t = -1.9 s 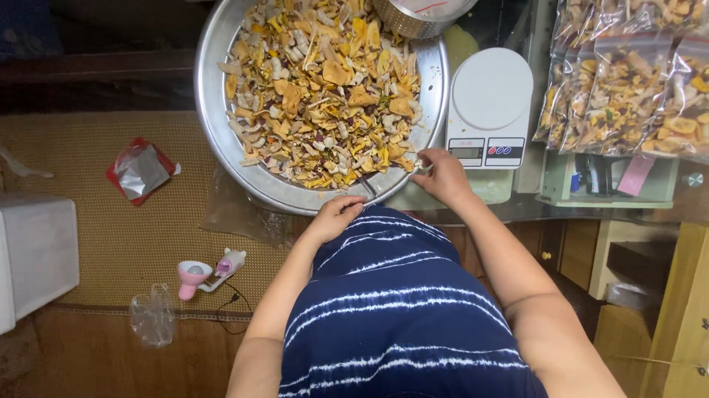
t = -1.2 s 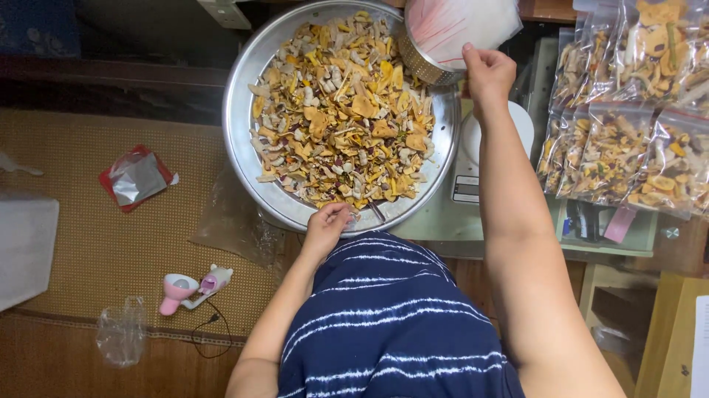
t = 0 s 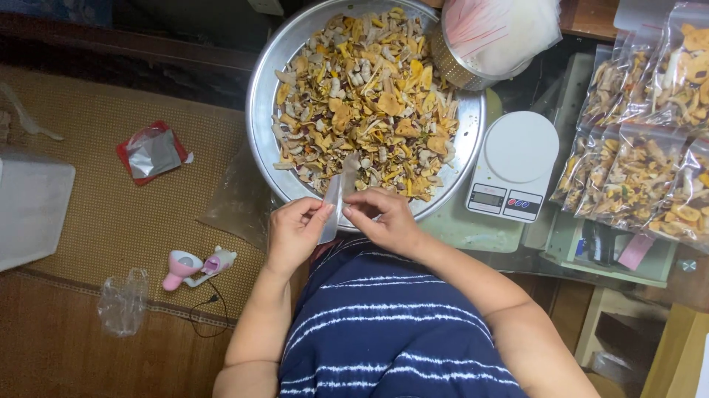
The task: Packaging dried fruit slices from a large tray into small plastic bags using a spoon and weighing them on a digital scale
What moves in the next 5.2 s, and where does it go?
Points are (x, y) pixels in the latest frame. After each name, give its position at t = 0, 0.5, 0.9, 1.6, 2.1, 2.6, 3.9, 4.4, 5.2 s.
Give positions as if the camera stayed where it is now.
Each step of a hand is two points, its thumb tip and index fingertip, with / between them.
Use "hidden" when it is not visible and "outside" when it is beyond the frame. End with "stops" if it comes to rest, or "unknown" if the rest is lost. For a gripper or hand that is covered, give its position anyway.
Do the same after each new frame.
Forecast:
small clear zip bag: (338, 197) (324, 189) (349, 217) (349, 220) (350, 220) (342, 217) (325, 208) (333, 213) (341, 206)
left hand: (333, 207)/(331, 214) (353, 221)/(346, 225) (352, 206)/(351, 217) (346, 202)/(350, 218) (348, 202)/(351, 216) (351, 219)/(346, 231) (300, 201)/(312, 186) (314, 204)/(325, 189) (325, 201)/(333, 186)
right hand: (347, 209)/(347, 200) (353, 207)/(347, 200) (356, 210)/(354, 197) (356, 218)/(354, 198) (355, 225)/(353, 199) (354, 221)/(351, 205) (397, 221)/(407, 206) (399, 219)/(408, 205) (396, 193)/(396, 189)

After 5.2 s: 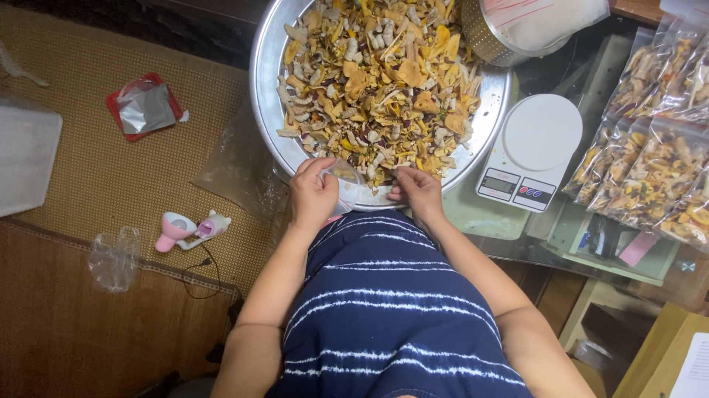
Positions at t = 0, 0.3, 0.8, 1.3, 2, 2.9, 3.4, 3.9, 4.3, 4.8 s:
small clear zip bag: (345, 186) (346, 184) (346, 173) (355, 166) stops
metal spoon: (393, 177) (401, 175) (413, 163) (366, 167) (490, 126) (479, 144) (471, 134) (474, 135) (407, 159) (486, 163)
left hand: (328, 179)/(338, 163) (328, 177)/(335, 160) (332, 165)/(336, 148) (339, 159)/(345, 141) (336, 163)/(342, 145) (337, 164)/(344, 145) (338, 163)/(345, 143) (337, 162)/(343, 142) (342, 160)/(347, 142) (337, 163)/(342, 144)
right hand: (401, 173)/(400, 169) (409, 175)/(407, 169) (425, 166)/(423, 159) (383, 185)/(377, 175) (501, 143)/(499, 139) (501, 150)/(496, 146) (498, 140)/(493, 135) (509, 147)/(504, 142) (438, 164)/(434, 156) (511, 163)/(507, 164)

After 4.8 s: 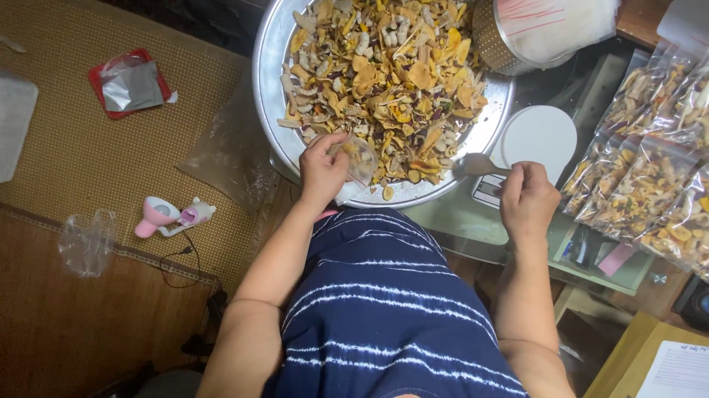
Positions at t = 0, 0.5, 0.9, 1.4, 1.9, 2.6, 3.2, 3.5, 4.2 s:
metal spoon: (490, 168) (440, 172) (445, 174) (434, 153) (442, 149) (454, 159) (463, 156) (469, 151) (384, 167)
right hand: (515, 170)/(509, 170) (467, 171)/(461, 169) (469, 173)/(463, 169) (472, 156)/(464, 151) (471, 167)/(465, 162) (475, 159)/(468, 156) (489, 156)/(483, 151) (489, 151)/(483, 146) (403, 181)/(398, 174)

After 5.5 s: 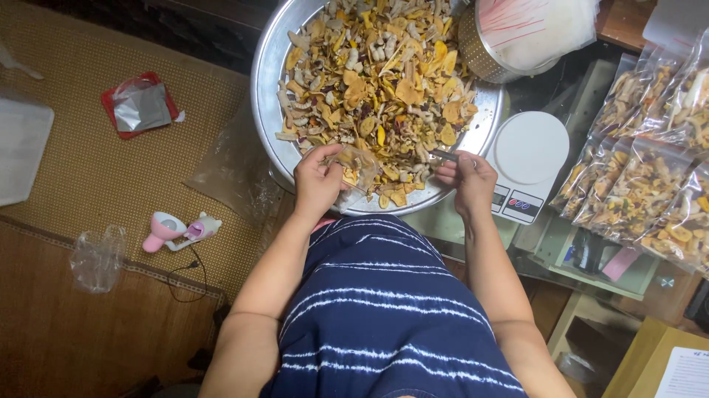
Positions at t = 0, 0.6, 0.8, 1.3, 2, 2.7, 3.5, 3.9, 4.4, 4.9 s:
small clear zip bag: (354, 174) (361, 172) (362, 174) (353, 173) (355, 178) (368, 180) (372, 180) (374, 183) (366, 184) (364, 183)
metal spoon: (441, 155) (424, 154) (388, 161) (422, 150) (449, 172) (433, 166) (402, 179) (392, 185) (409, 168) (423, 120)
left hand: (336, 168)/(343, 149) (343, 164)/(350, 146) (347, 166)/(354, 148) (333, 170)/(339, 148) (330, 173)/(336, 146) (350, 173)/(357, 148) (353, 171)/(361, 150) (356, 174)/(362, 154) (345, 172)/(352, 152) (342, 174)/(350, 154)
right hand: (466, 155)/(460, 152) (457, 148)/(450, 145) (399, 163)/(394, 158) (453, 158)/(444, 153) (475, 174)/(470, 172) (483, 174)/(475, 167) (435, 185)/(426, 180) (418, 184)/(409, 182) (457, 161)/(449, 160) (462, 135)/(455, 127)

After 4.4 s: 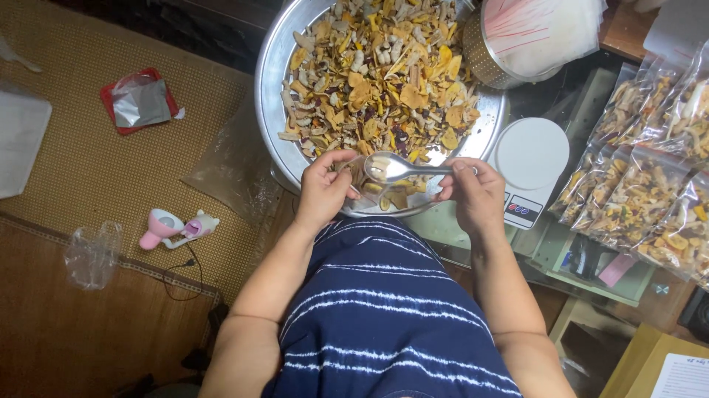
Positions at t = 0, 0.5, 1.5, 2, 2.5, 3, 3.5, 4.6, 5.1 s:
small clear zip bag: (368, 185) (366, 183) (371, 189) (371, 190) (411, 214) (532, 133) (513, 150) (472, 211) (442, 202)
metal spoon: (410, 169) (424, 122) (403, 121) stops
left hand: (347, 172)/(355, 153) (344, 174)/(352, 154) (355, 181)/(365, 163) (347, 180)/(357, 158) (403, 202)/(412, 178) (392, 181)/(398, 168) (392, 185)/(397, 173) (446, 240)/(447, 168) (427, 185)/(439, 177)
right hand: (458, 163)/(450, 162) (464, 138)/(457, 130) (385, 187)/(386, 184) (399, 186)/(402, 146) (433, 201)/(419, 187) (560, 163)/(565, 150) (516, 202)/(535, 196) (507, 204)/(510, 185) (465, 222)/(483, 194)

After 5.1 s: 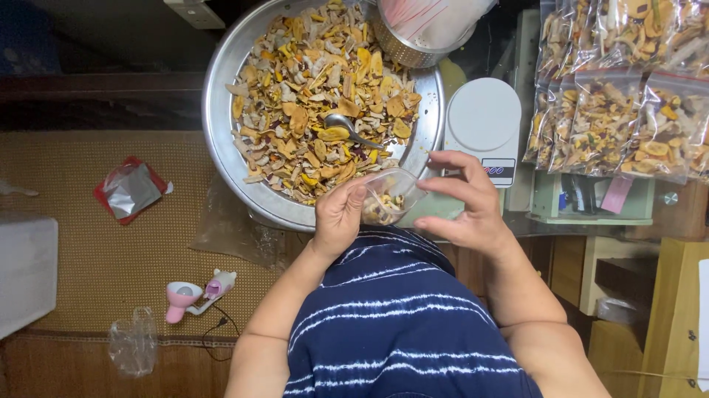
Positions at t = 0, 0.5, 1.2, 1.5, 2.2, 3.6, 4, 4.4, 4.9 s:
small clear zip bag: (388, 199) (379, 214) (390, 215) (391, 218) (375, 204) (402, 164) (379, 192) (376, 199) (382, 202)
left hand: (367, 188)/(378, 177) (363, 195)/(372, 190) (382, 211)/(380, 200) (378, 210)/(380, 204) (348, 190)/(350, 186) (345, 174)/(353, 175) (374, 188)/(371, 177) (371, 191)/(365, 180) (380, 197)/(372, 182)
right hand: (412, 212)/(419, 181) (422, 199)/(423, 197) (406, 205)/(409, 202) (404, 206)/(407, 206) (384, 222)/(376, 171) (421, 183)/(422, 174) (401, 219)/(400, 194) (398, 193)/(392, 189) (391, 184)/(390, 170)

